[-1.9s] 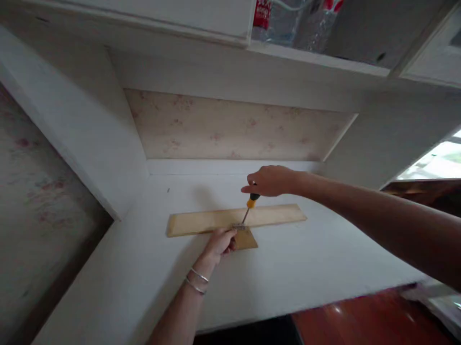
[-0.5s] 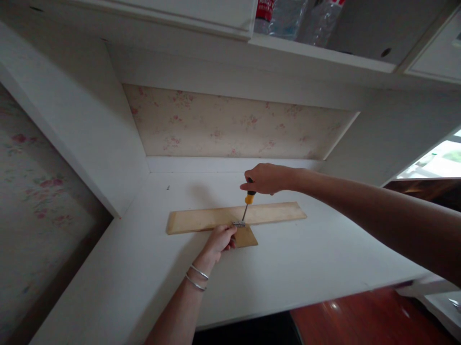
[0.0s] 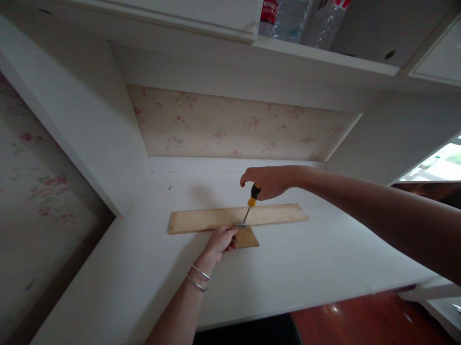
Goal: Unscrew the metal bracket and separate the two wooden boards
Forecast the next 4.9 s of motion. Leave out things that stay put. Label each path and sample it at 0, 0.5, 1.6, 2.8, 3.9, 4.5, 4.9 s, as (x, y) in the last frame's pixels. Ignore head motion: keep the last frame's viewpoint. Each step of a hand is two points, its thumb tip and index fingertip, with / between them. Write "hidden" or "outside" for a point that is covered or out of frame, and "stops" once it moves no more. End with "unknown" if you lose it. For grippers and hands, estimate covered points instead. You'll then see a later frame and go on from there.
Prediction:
yellow and black screwdriver: (252, 201) (251, 199) (250, 198) (251, 197) (306, 234) (284, 238) (283, 240)
left hand: (239, 229)/(238, 236) (239, 228)/(238, 236) (238, 228)/(239, 236) (238, 229)/(239, 238) (248, 220)/(248, 224) (251, 214)/(246, 218) (208, 191)/(207, 194)
right hand: (252, 199)/(241, 188) (245, 189)/(248, 186) (246, 186)/(249, 185) (252, 189)/(247, 187) (318, 248)/(313, 242) (295, 252)/(288, 242) (296, 253)/(287, 242)

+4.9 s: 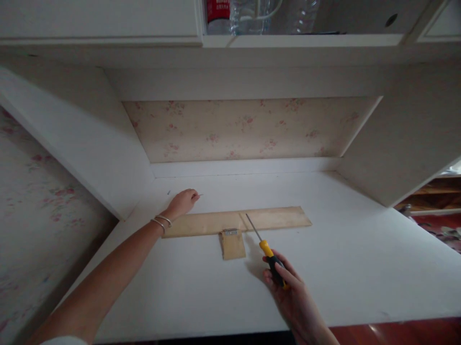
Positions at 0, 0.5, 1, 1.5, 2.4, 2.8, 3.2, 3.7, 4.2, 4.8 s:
yellow and black screwdriver: (267, 249) (263, 242) (263, 242) (267, 237) (252, 220) (251, 220) (246, 220) (221, 218) (216, 217) (212, 206)
small metal screw: (200, 196) (162, 195) (164, 192) stops
left hand: (198, 196)/(197, 199) (161, 195)/(160, 198) (162, 191)/(164, 193) (204, 237)/(204, 243) (225, 234)/(225, 241) (223, 233)/(224, 239) (223, 234)/(224, 240) (222, 233)/(221, 242) (220, 233)/(219, 242) (216, 233)/(216, 240)
right hand: (277, 266)/(273, 252) (274, 258)/(270, 247) (272, 256)/(270, 245) (271, 256)/(275, 242) (274, 210)/(270, 211) (273, 211)/(270, 211) (262, 210)/(262, 210) (226, 215)/(226, 209) (208, 210)/(225, 201) (212, 199)/(218, 190)

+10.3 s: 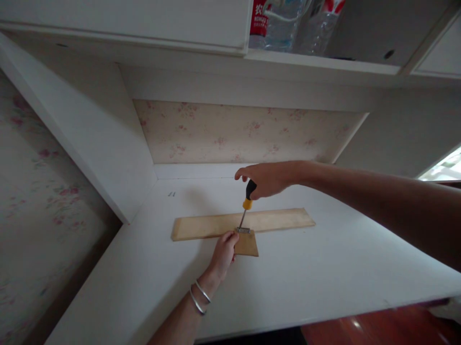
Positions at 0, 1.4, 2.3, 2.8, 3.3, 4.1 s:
right hand: (247, 200)/(236, 181) (238, 190)/(245, 185) (236, 191)/(253, 193) (244, 199)/(248, 194) (239, 193)/(253, 194) (244, 196)/(244, 195)

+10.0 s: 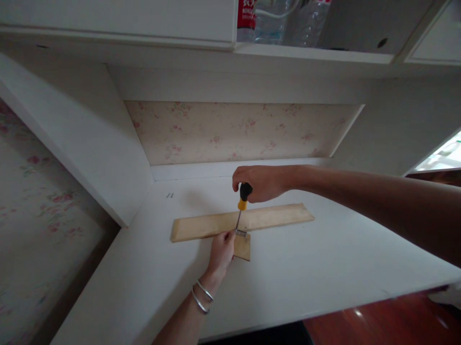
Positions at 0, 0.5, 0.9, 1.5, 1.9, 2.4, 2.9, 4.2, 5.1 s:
yellow and black screwdriver: (242, 204) (243, 204) (246, 203) (261, 175) (266, 223) (240, 219) (234, 219) (233, 205) (228, 191)
left hand: (235, 232)/(237, 242) (235, 232)/(236, 242) (235, 232)/(235, 242) (234, 231)/(237, 240) (236, 231)/(239, 240) (236, 234)/(239, 242) (237, 233)/(240, 242) (237, 232)/(239, 239) (229, 227)/(234, 228)
right hand: (247, 200)/(236, 193) (244, 198)/(237, 189) (242, 191)/(244, 192) (277, 173)/(275, 173) (260, 239)/(262, 238) (242, 228)/(245, 228) (243, 228)/(240, 225) (235, 216)/(235, 214) (222, 199)/(225, 200)

